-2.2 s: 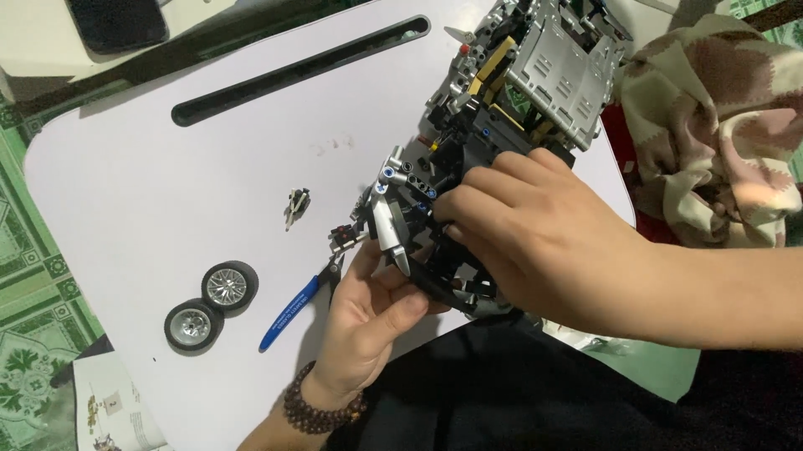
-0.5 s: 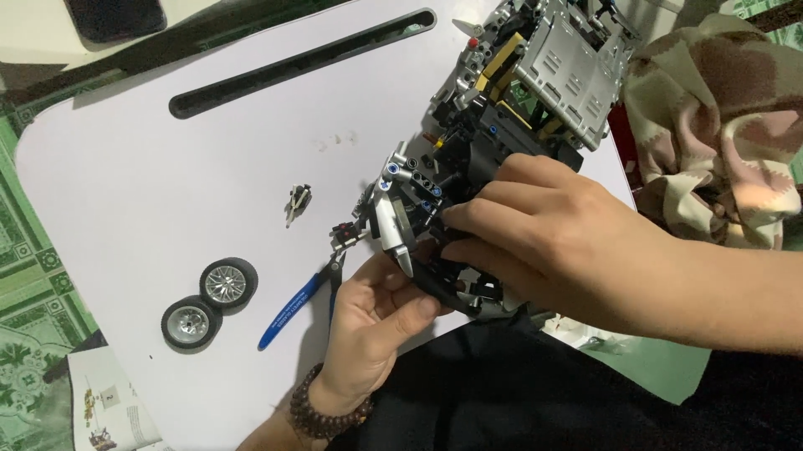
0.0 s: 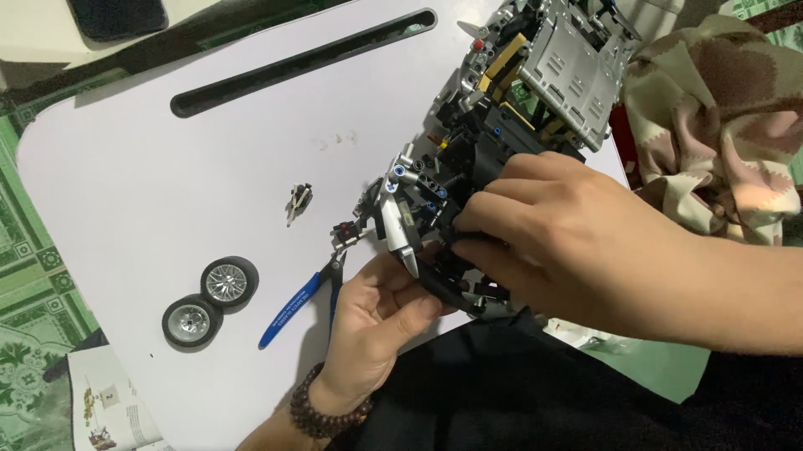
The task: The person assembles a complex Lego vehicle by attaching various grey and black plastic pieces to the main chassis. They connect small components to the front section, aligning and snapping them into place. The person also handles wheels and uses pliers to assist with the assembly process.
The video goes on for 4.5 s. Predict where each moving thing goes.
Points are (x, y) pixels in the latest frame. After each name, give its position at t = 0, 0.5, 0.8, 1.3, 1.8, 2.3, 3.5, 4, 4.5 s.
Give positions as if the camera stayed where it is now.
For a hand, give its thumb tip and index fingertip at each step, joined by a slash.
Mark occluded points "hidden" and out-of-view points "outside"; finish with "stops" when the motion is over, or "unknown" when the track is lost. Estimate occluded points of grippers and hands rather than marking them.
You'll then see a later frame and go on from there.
grey and black Lego vehicle: (508, 133) (510, 132) (513, 132) (507, 133) (521, 130) (522, 131) (508, 134) (504, 134) (489, 138)
left hand: (437, 301)/(434, 253) (438, 302)/(418, 244) (436, 303)/(416, 243) (441, 301)/(431, 244) (439, 297)/(430, 239) (433, 296)/(431, 239) (441, 298)/(454, 286) (446, 296)/(449, 300) (442, 298)/(455, 289)
right hand: (461, 252)/(469, 238) (474, 254)/(457, 240) (470, 249)/(451, 246) (489, 267)/(462, 255) (513, 276)/(480, 263) (517, 265)/(466, 230) (462, 233)/(439, 233) (463, 240)/(440, 230) (460, 244)/(436, 240)

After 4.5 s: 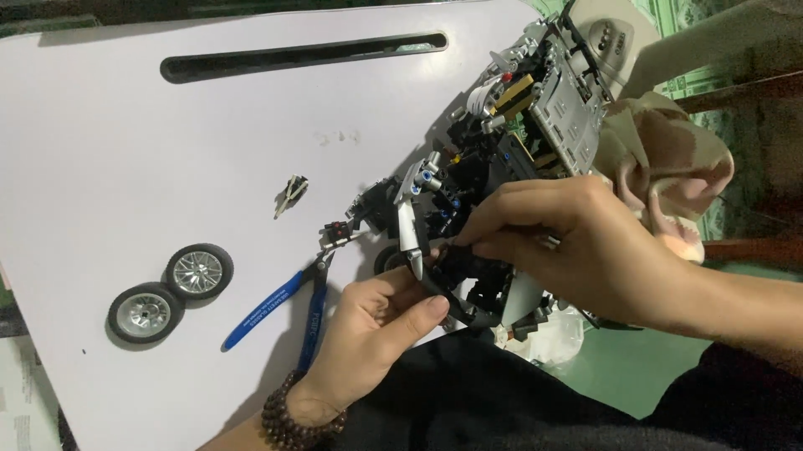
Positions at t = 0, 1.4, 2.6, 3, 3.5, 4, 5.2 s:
grey and black Lego vehicle: (514, 153) (503, 165) (471, 169) (473, 158) (475, 156) (481, 166) (481, 190)
left hand: (446, 301)/(455, 294) (436, 306)/(435, 306) (423, 274)/(406, 236) (392, 271)/(400, 235) (379, 267)/(381, 274) (404, 257)/(396, 273) (396, 267)/(387, 263)
right hand: (478, 248)/(456, 242) (464, 248)/(452, 250) (408, 247)/(409, 243) (410, 243)/(413, 241) (418, 242)/(422, 238) (506, 271)/(491, 245) (484, 291)/(483, 264)

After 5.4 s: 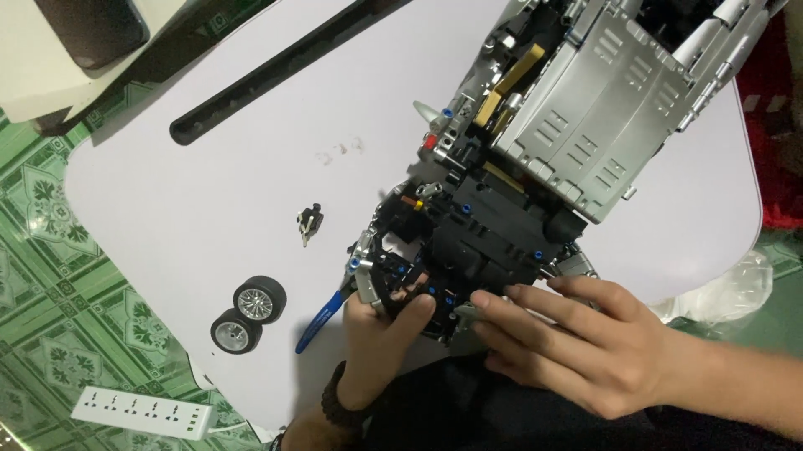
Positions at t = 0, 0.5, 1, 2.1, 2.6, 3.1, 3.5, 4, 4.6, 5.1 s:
grey and black Lego vehicle: (521, 190) (512, 187) (520, 219) (522, 205) (515, 206) (528, 189) (529, 209) (560, 188) (605, 205) (707, 199)
left hand: (428, 298)/(423, 277) (405, 292)/(419, 267) (446, 347)/(438, 297) (447, 327)/(424, 266) (432, 315)/(433, 277) (431, 311)/(432, 278) (451, 341)/(441, 289) (447, 332)/(450, 291) (550, 445)/(540, 373) (328, 315)/(335, 294)
right hand: (487, 358)/(484, 328) outside (518, 409)/(524, 384) (478, 362)/(478, 331) (470, 352)/(470, 326) (618, 365)/(622, 321) (763, 286)/(739, 283) (682, 345)/(621, 273) (566, 391)/(592, 326) (674, 351)/(623, 321)

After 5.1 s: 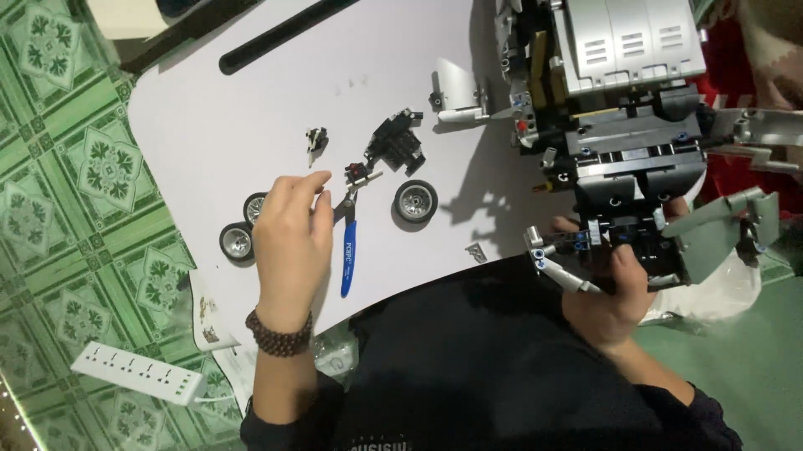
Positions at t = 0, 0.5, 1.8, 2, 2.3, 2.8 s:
grey and black Lego vehicle: (630, 113) (622, 107) (507, 85) (502, 94) (492, 105) (486, 96)
curved silver Lego panel: (460, 94) (460, 94) (314, 137) (311, 164) (352, 197) hidden
left hand: (321, 194)/(329, 175) (455, 140)/(455, 60) (263, 152)/(351, 122) (237, 177)/(347, 146) (299, 216)/(358, 124) (412, 173)/(413, 163)
right hand: (612, 252)/(572, 232) (599, 257)/(616, 270) (557, 230)/(541, 212) (547, 229)/(530, 212) (528, 235)/(543, 241) (516, 228)/(546, 158)

